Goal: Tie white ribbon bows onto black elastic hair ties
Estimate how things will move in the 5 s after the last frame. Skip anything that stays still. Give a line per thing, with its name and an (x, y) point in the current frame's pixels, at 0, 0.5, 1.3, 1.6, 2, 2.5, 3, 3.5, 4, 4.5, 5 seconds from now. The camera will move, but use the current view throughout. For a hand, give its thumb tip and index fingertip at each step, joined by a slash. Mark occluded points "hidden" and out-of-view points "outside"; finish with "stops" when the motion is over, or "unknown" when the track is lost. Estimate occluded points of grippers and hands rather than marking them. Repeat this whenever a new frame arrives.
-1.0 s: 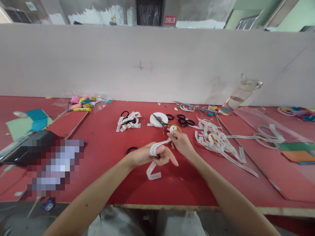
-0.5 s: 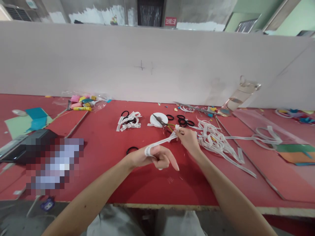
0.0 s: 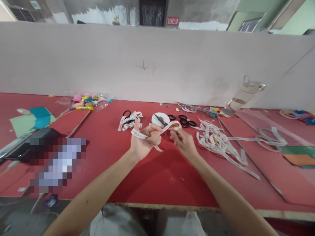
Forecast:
white printed ribbon: (143, 136) (142, 136) (156, 151) (162, 165) (152, 147) (149, 142) (153, 138) (156, 143) (153, 140) (161, 147) (152, 149)
left hand: (136, 118)/(160, 133) (136, 119)/(154, 131) (164, 136)/(174, 172) (174, 153)/(179, 194) (165, 136)/(185, 143) (151, 123)/(176, 130) (161, 130)/(165, 125) (171, 149)/(166, 123) (161, 136)/(151, 118) (166, 156)/(161, 148) (161, 150)/(185, 148)
right hand: (171, 131)/(169, 130) (158, 144)/(160, 153) (164, 146)/(156, 137) (158, 158)/(153, 159) (166, 139)/(165, 145) (164, 138)/(163, 144) (162, 141)/(163, 146) (159, 145)/(159, 149) (158, 152)/(155, 157) (167, 139)/(164, 145) (166, 140)/(162, 144)

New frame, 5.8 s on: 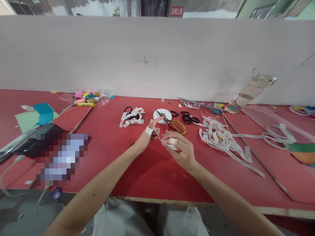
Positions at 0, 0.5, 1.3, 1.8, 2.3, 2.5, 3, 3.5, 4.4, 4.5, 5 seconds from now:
left hand: (152, 118)/(166, 119) (161, 122)/(172, 121) (163, 126)/(172, 130) (164, 128)/(171, 122) (162, 128)/(171, 127) (164, 129)/(171, 129) (162, 127)/(175, 130) (160, 123)/(166, 119) (162, 130)/(174, 138) (161, 129)/(173, 133) (163, 130)/(176, 133)
right hand: (164, 144)/(161, 143) (157, 153)/(151, 150) (154, 170)/(151, 145) (150, 176)/(149, 141) (156, 178)/(150, 141) (154, 175)/(150, 140) (155, 159)/(152, 142) (157, 160)/(150, 146) (154, 169)/(149, 140) stops

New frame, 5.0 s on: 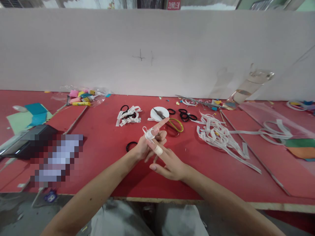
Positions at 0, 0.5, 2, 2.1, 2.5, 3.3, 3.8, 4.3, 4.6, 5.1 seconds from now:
white printed ribbon: (149, 136) (159, 151) (162, 144) (161, 145) (165, 159) (166, 159) (166, 162) stops
black elastic hair tie: (131, 146) (131, 146) (131, 146) (131, 146) (131, 146) (131, 146) (132, 147) (151, 143) stops
left hand: (159, 128)/(173, 131) (173, 160)/(163, 161) (166, 131)/(190, 151) (165, 132)/(190, 152) (173, 145)/(201, 181) (174, 144)/(199, 182) (176, 147)/(198, 189) (177, 150)/(199, 189) stops
right hand: (150, 167)/(146, 141) (164, 141)/(157, 138) (174, 125)/(175, 126) (174, 125)/(175, 126) (156, 137)/(160, 142) (160, 133)/(161, 137) (132, 145)/(131, 142) (153, 140)/(156, 143) (152, 141)/(152, 139) (152, 143)/(152, 144)

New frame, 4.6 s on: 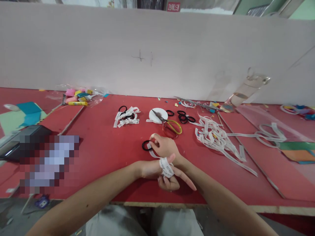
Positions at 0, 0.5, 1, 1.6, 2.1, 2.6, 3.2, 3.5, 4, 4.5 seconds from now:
white printed ribbon: (166, 167) (165, 166) (160, 155) (160, 154) (159, 153) (158, 151) (157, 149) (157, 149) (155, 142) (154, 141)
black elastic hair tie: (148, 146) (148, 146) (152, 145) (166, 138) (162, 139) (153, 141) (156, 138) (156, 136) (147, 134) (145, 142)
left hand: (178, 155)/(197, 194) (177, 154)/(197, 194) (165, 140)/(194, 172) (166, 140)/(194, 172) (163, 137)/(193, 168) (160, 135)/(190, 165) (157, 129)/(170, 156) (164, 135)/(170, 156) (153, 126)/(176, 137) (155, 125)/(174, 136)
right hand: (151, 143)/(150, 141) (151, 145)/(151, 146) (165, 127)/(166, 129) (173, 122)/(172, 126) (173, 122)/(173, 124) (180, 122)/(180, 123) (184, 148)/(183, 147) (194, 135)/(193, 137) (163, 157)/(163, 159) (160, 148)/(157, 148)

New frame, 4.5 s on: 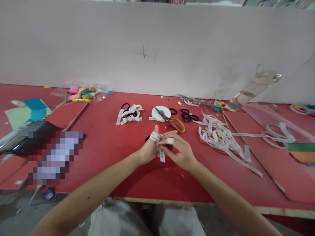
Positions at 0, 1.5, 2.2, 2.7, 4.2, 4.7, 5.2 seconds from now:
white printed ribbon: (157, 139) (159, 138) (163, 143) (164, 148) (160, 146) (157, 141) (162, 151)
black elastic hair tie: (148, 139) (153, 132) (157, 138) (158, 140) hidden (157, 129) (165, 144)
left hand: (158, 123)/(177, 135) (165, 128)/(178, 138) (173, 145)/(169, 153) (175, 154)/(170, 153) unknown
right hand: (163, 146)/(159, 146) (178, 132)/(170, 136) (173, 137)/(166, 140) (166, 145)/(164, 144) (165, 140)/(164, 144) (167, 137)/(164, 138) (173, 134)/(171, 133)

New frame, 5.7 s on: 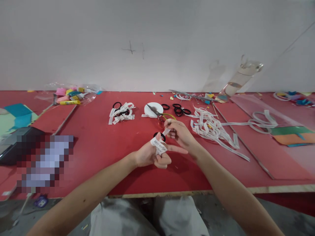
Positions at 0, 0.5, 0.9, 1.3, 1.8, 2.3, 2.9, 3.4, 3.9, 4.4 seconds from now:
white printed ribbon: (158, 145) (163, 146) (156, 137) (151, 133) (149, 132) (147, 131) (149, 134) stops
black elastic hair tie: (159, 136) (162, 137) (160, 131) (154, 126) (151, 121) (150, 121) (151, 123) (149, 122) stops
left hand: (162, 131)/(186, 162) (168, 137)/(188, 161) (158, 126)/(180, 144) (149, 121)/(157, 140) (150, 119)/(168, 126) (150, 120)/(165, 121) (153, 122)/(167, 124) (151, 120)/(166, 123) (150, 120)/(164, 122) (153, 121)/(165, 120)
right hand: (167, 128)/(167, 126) (170, 120)/(170, 112) (174, 118)/(177, 110) (163, 135)/(164, 128) (159, 141)/(155, 138) (156, 145)/(148, 145) (155, 142)/(150, 138) (156, 138)/(149, 134) (155, 137)/(149, 132) (157, 136)/(152, 136)

